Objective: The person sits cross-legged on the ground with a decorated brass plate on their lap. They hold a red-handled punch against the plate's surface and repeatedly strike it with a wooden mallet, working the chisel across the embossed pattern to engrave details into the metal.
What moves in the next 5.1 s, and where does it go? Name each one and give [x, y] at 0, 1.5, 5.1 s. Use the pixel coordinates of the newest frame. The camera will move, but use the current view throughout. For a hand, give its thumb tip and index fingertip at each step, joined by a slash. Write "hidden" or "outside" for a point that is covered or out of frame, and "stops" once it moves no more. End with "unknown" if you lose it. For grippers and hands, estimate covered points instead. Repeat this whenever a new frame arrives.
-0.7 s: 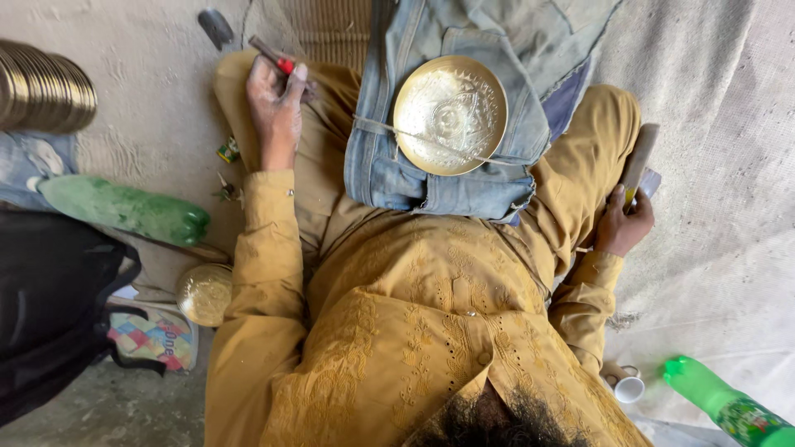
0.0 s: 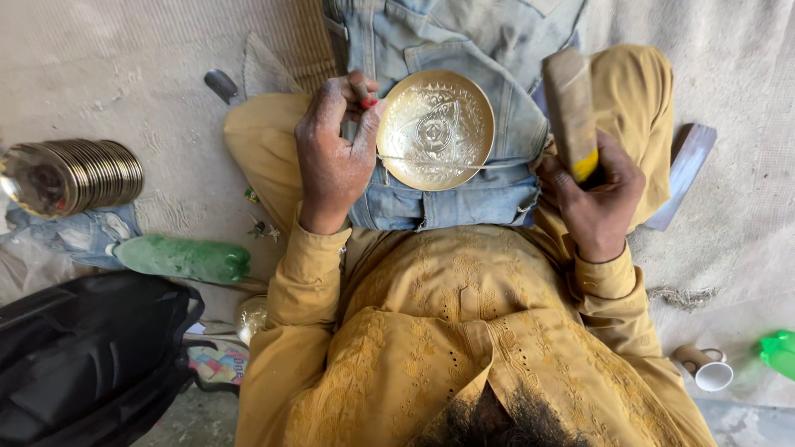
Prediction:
red-handled metal punch: [365, 98] [400, 55] hidden
wooden mallet with yellow band: [571, 118] [525, 104] [488, 138]
left hand: [381, 102]/[367, 97] [416, 69]/[399, 39] unknown
right hand: [549, 161]/[564, 141] [563, 151]/[578, 94] [475, 158]/[504, 147]

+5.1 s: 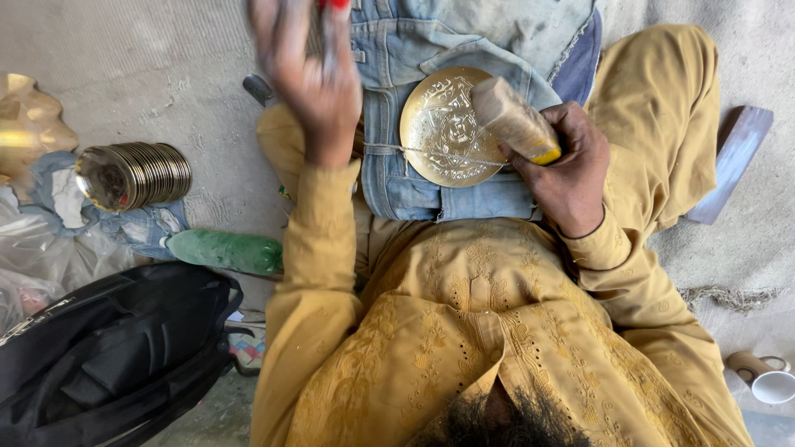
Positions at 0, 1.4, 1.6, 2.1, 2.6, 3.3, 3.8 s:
red-handled metal punch: hidden [410, 141] [413, 141] [426, 129] [445, 98] [458, 86] [458, 88]
wooden mallet with yellow band: [518, 123] [516, 185] [530, 172] [558, 118] [575, 106] [592, 84] [545, 77]
engraved brass plate: [456, 127] [454, 181] [453, 181] [452, 172] stops
right hand: [505, 144]/[535, 132] [510, 211]/[515, 194] [510, 210]/[518, 188] [537, 183]/[563, 129] [566, 158]/[595, 105] [627, 119]/[610, 63] [635, 120]/[622, 55]

